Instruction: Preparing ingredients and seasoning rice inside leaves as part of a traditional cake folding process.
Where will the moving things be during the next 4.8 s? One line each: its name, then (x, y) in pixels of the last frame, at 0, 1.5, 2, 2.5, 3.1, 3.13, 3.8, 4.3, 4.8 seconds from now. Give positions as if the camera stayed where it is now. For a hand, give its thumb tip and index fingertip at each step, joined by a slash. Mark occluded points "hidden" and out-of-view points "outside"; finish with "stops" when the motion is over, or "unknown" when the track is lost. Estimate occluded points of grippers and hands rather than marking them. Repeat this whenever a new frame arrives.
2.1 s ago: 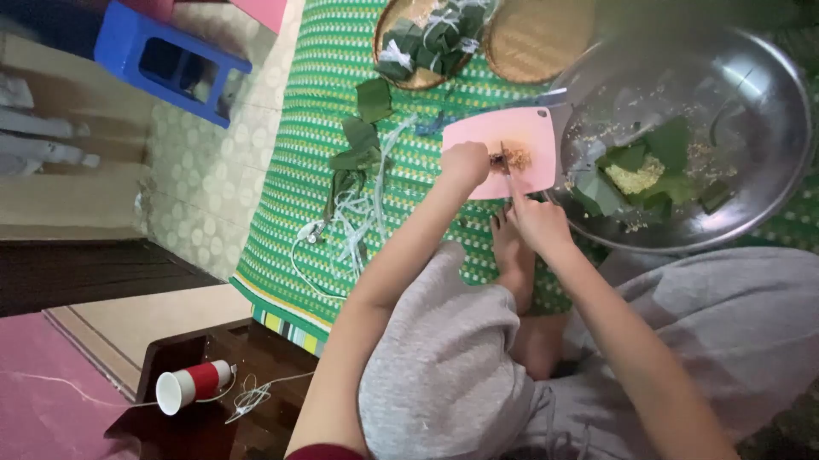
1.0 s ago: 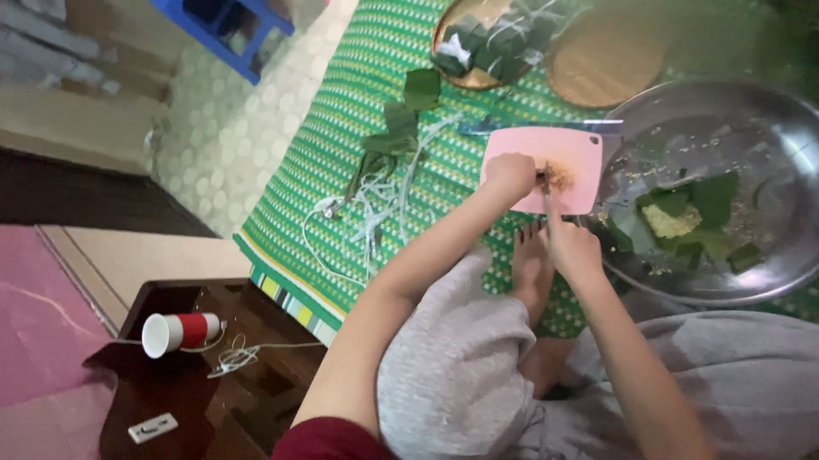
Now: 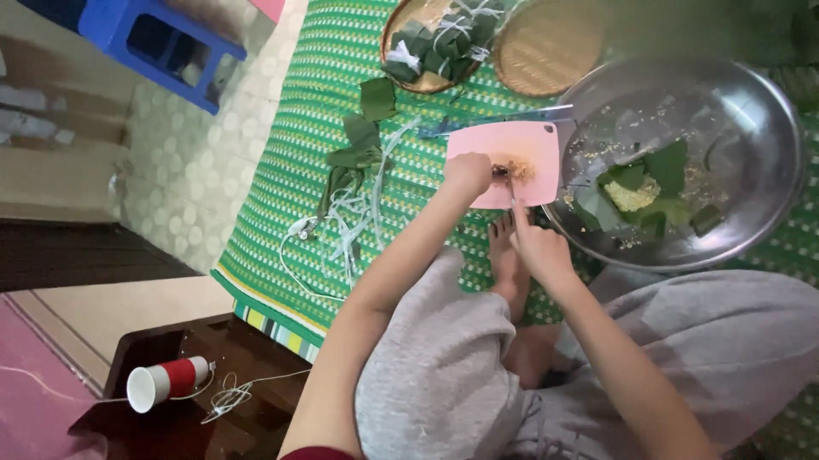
small metal utensil: (498, 170) (486, 169) (482, 167) (479, 167) (477, 171) (477, 170) (478, 169) (484, 171) (485, 174)
left hand: (480, 170)/(478, 173) (469, 166)/(466, 168) (472, 162)/(466, 176) (472, 168)/(464, 168) (468, 170)/(461, 170) (468, 170)/(460, 170) (469, 170)/(461, 170) (476, 173)/(468, 171) (478, 175)/(469, 174)
right hand: (519, 235)/(518, 205) (506, 231)/(509, 196) (502, 233)/(506, 204) (508, 230)/(509, 201) (507, 230)/(512, 200) (507, 230)/(512, 200) (518, 229)/(521, 197) (502, 230)/(515, 197) (519, 230)/(526, 197)

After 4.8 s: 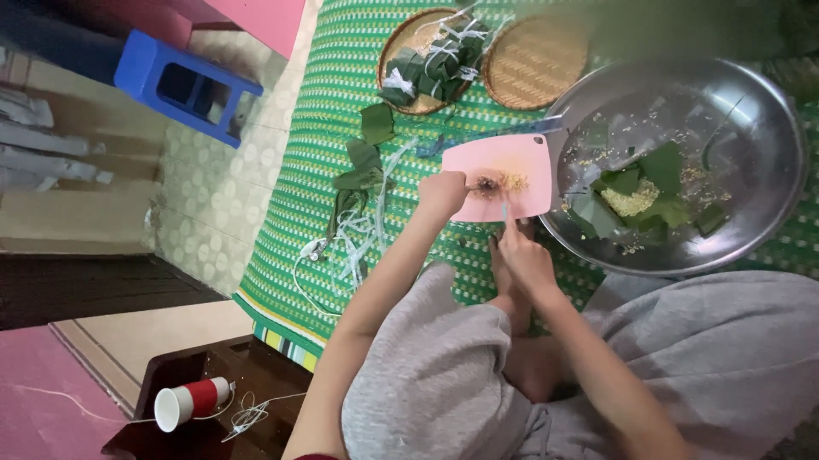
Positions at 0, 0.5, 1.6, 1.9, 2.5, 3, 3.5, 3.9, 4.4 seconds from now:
small knife with light blue handle: (504, 210) (498, 210) (560, 231) (583, 213) (542, 203) (480, 201) (476, 199) stops
small metal utensil: (473, 188) (474, 189) (483, 184) (500, 208) (429, 194) (458, 187) stops
left hand: (467, 189)/(459, 189) (466, 189)/(459, 189) (476, 188)/(463, 192) (496, 227)/(496, 230) (425, 208)/(418, 213) (449, 197)/(442, 200) (452, 196)/(447, 195) stops
right hand: (508, 240)/(510, 208) (498, 241)/(505, 208) (577, 267)/(574, 250) (593, 249)/(587, 238) (547, 229)/(541, 222) (483, 229)/(485, 201) (486, 234)/(482, 207) (475, 235)/(479, 193) (476, 237)/(481, 198)

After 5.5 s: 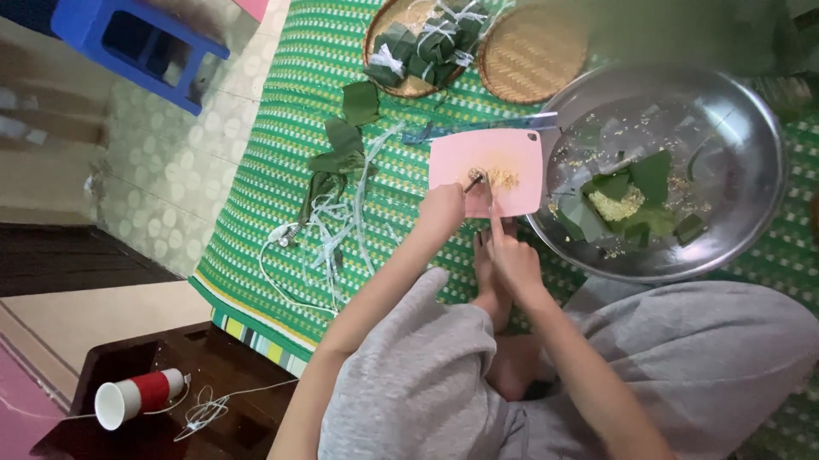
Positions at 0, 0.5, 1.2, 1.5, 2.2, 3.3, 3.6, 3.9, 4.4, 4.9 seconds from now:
right hand: (493, 244)/(493, 208) (496, 238)/(494, 201) (500, 249)/(495, 214) (503, 241)/(498, 210) (506, 243)/(499, 209) (504, 243)/(500, 207) (500, 237)/(497, 204) (513, 252)/(507, 218) (515, 254)/(509, 218) (513, 234)/(509, 198)

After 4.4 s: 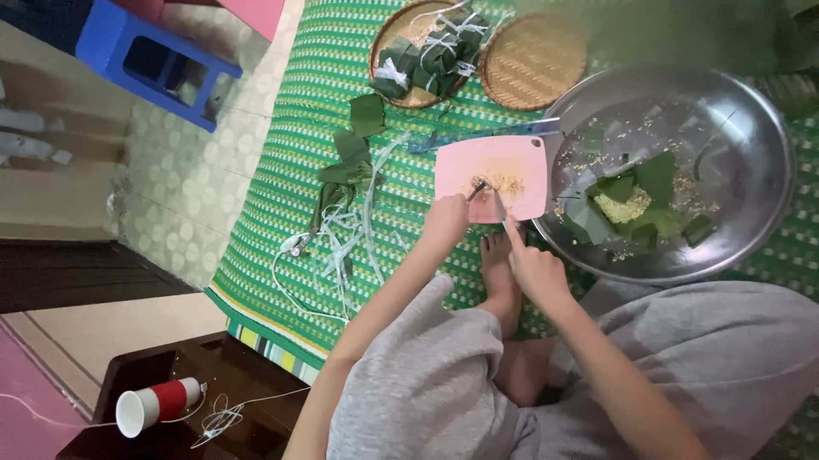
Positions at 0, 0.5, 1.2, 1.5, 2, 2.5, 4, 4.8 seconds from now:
right hand: (518, 255)/(511, 220) (516, 235)/(510, 200) (507, 247)/(505, 212) (509, 247)/(509, 211) (509, 248)/(507, 213) (511, 248)/(510, 212) (515, 263)/(511, 228) (499, 249)/(505, 216)

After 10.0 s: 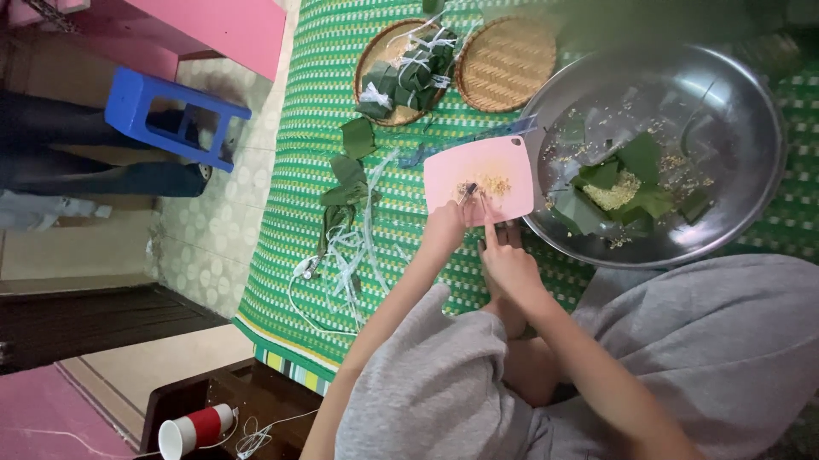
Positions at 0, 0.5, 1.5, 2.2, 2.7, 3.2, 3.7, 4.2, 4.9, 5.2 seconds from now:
right hand: (482, 246)/(491, 215) (491, 258)/(489, 218) (481, 246)/(484, 213) (483, 249)/(486, 219) (489, 250)/(485, 216) (492, 257)/(488, 221) (493, 261)/(488, 224) (488, 249)/(489, 217) (492, 257)/(489, 217) (493, 260)/(492, 221)

